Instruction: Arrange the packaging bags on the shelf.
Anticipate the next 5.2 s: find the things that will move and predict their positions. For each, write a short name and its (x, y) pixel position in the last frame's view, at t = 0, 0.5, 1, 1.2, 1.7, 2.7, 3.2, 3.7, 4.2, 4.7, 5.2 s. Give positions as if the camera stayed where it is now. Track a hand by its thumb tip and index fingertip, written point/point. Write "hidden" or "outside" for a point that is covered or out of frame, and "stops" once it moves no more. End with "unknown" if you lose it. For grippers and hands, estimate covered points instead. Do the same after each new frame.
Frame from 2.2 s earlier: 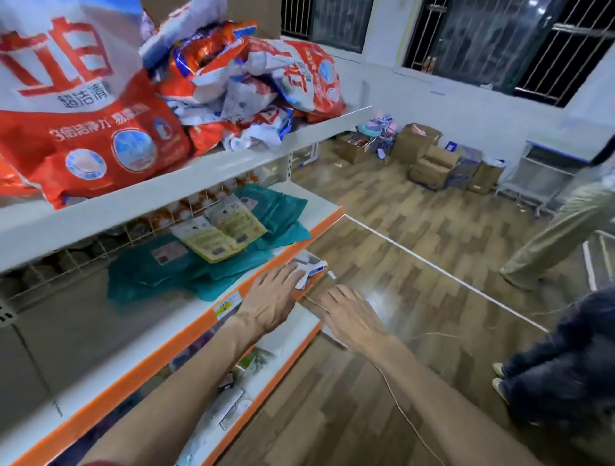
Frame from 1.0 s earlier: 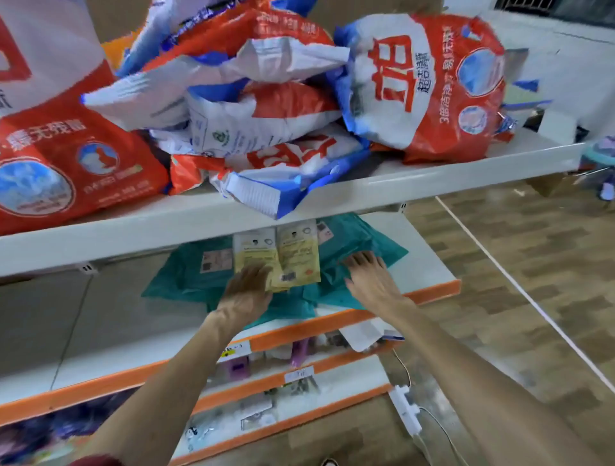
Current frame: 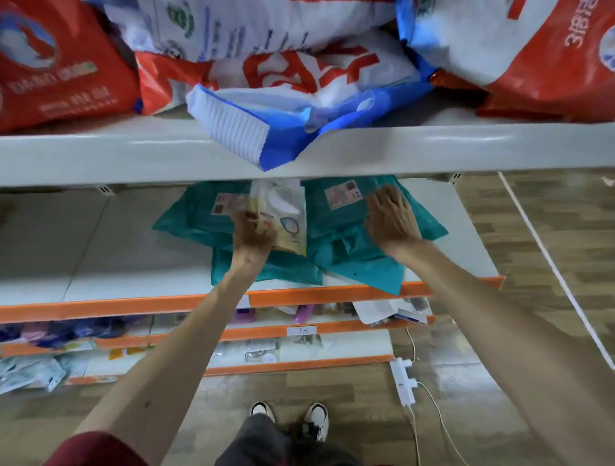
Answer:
yellow hand mirror packet: (283, 216) (283, 226) (276, 234) (274, 235) (273, 232) (276, 235) (128, 263) outside outside outside outside
teal bag with orange mirror: (351, 211) (348, 216) (347, 214) (344, 217) (348, 217) (348, 229) (258, 223) (41, 321) outside (13, 246) (51, 252)
left hand: (272, 224)/(263, 219) (271, 228)/(268, 224) (264, 243)/(251, 227) (260, 237)/(253, 234) (252, 233)/(255, 237) (264, 240)/(260, 248) (116, 270)/(107, 275) outside outside outside outside
right hand: (371, 214)/(370, 199) (363, 220)/(353, 207) (363, 223)/(352, 204) (358, 231)/(343, 204) (390, 245)/(372, 223) (376, 217)/(377, 226) (280, 214)/(282, 216) (46, 328)/(32, 346) outside outside/(1, 244) (28, 237)/(27, 251)

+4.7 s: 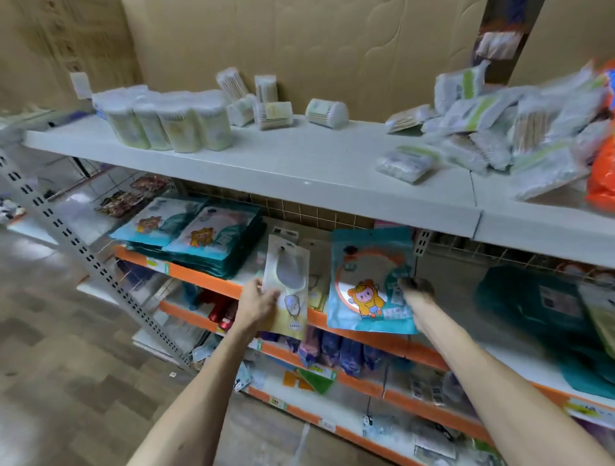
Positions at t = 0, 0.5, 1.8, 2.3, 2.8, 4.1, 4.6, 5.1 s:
yellow hand mirror packet: (286, 286) (304, 265) (286, 271) (304, 262) (309, 265) hidden (304, 272) (304, 272)
teal bag with orange mirror: (372, 281) (376, 289) (356, 319) (389, 302) (397, 297) (248, 240) (206, 226) (223, 231)
left hand: (279, 290)/(270, 289) (295, 266)/(295, 264) (244, 295)/(249, 288) (301, 306)/(315, 283) (323, 310)/(335, 296) (144, 236)/(146, 209) (112, 219)/(124, 191) (117, 218)/(133, 191)
right hand: (401, 279)/(396, 282) (402, 280)/(398, 290) (377, 332)/(369, 337) (414, 316)/(404, 323) (420, 294)/(418, 299) (253, 241)/(257, 246) (207, 219)/(211, 223) (228, 219)/(233, 225)

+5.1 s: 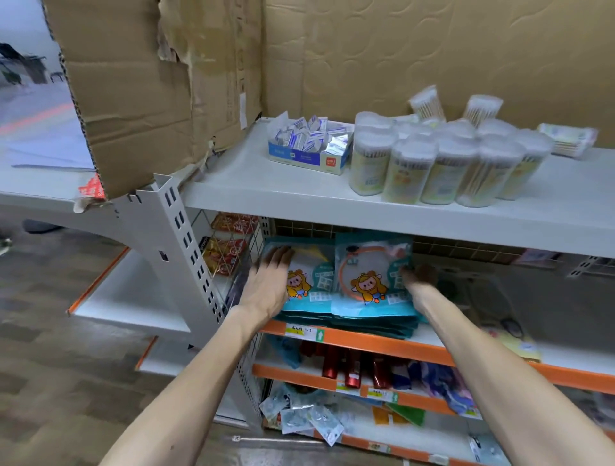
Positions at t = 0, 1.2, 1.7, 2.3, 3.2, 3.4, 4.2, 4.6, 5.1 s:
left hand: (274, 283)/(291, 244) (497, 341)/(522, 301) outside outside outside outside outside outside outside
right hand: (405, 265)/(406, 271) (571, 366)/(582, 328) outside outside outside outside outside outside outside

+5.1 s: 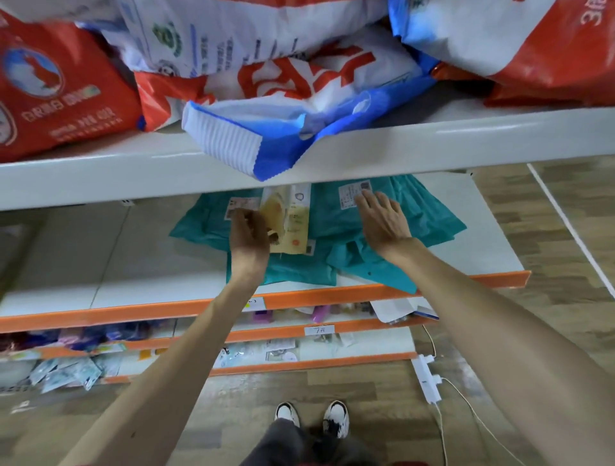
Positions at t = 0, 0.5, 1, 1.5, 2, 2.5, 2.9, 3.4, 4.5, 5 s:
yellow hand mirror packet: (272, 216) (290, 230) (285, 235) (282, 233) (294, 247) (224, 238) (28, 317) outside outside outside
teal bag with black mirror: (354, 211) (355, 218) (360, 226) (375, 217) (364, 234) (324, 215) (178, 243) outside (4, 246) (59, 264)
left hand: (257, 216)/(259, 221) (284, 233)/(257, 225) (290, 251)/(260, 235) (276, 237)/(268, 234) (291, 236)/(279, 243) (209, 224)/(208, 228) (11, 316)/outside outside outside outside
right hand: (374, 225)/(360, 199) (366, 225)/(357, 196) (397, 250)/(388, 231) (394, 179)/(395, 177) (383, 230)/(390, 232) (351, 186)/(348, 176) (185, 223)/(195, 224) outside outside (43, 247)/(57, 255)

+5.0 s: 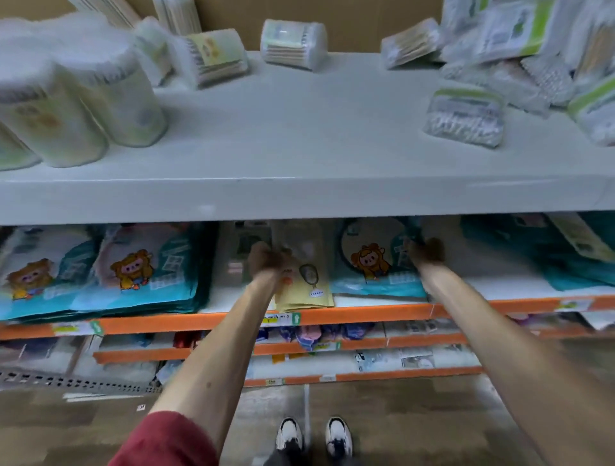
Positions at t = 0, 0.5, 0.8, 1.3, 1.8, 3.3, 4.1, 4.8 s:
teal bag with black mirror: (378, 258) (381, 259) (378, 264) (365, 343) (268, 436) (0, 262) outside hidden
left hand: (291, 252)/(283, 258) (277, 262)/(270, 249) (274, 238)/(268, 232) (248, 331)/(238, 279) (115, 425)/(93, 368) outside (179, 310)/(183, 249) outside
right hand: (408, 240)/(409, 249) (419, 243)/(415, 250) (416, 252)/(415, 251) (408, 307)/(402, 308) (332, 365)/(327, 365) (72, 237)/(100, 240) (207, 314)/(234, 264) outside

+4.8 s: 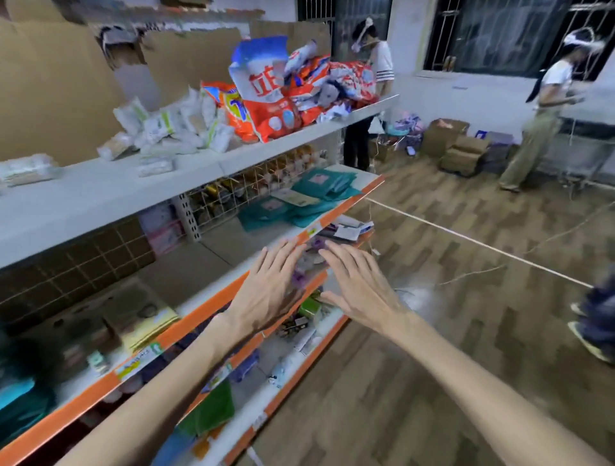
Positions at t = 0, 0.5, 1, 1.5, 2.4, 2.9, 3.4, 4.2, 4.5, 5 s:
yellow hand mirror packet: (295, 198) (295, 198) (295, 198) (295, 198) (295, 198) (295, 197) (304, 188) (306, 212) stops
left hand: (303, 288)/(299, 247) (350, 251)/(351, 216) (351, 200)/(351, 175) (337, 189)/(330, 169) (321, 191)/(310, 182) (321, 205)/(306, 196) (309, 182)/(307, 183) (311, 204)/(302, 209) (307, 202)/(307, 203) (306, 199)/(309, 203)
right hand: (322, 294)/(328, 250) (371, 252)/(371, 226) (369, 197)/(367, 179) (348, 182)/(345, 169) (339, 187)/(329, 176) (334, 191)/(320, 174) (334, 191)/(324, 180) (341, 193)/(335, 185) (334, 171)/(334, 173) (334, 178)/(337, 182)

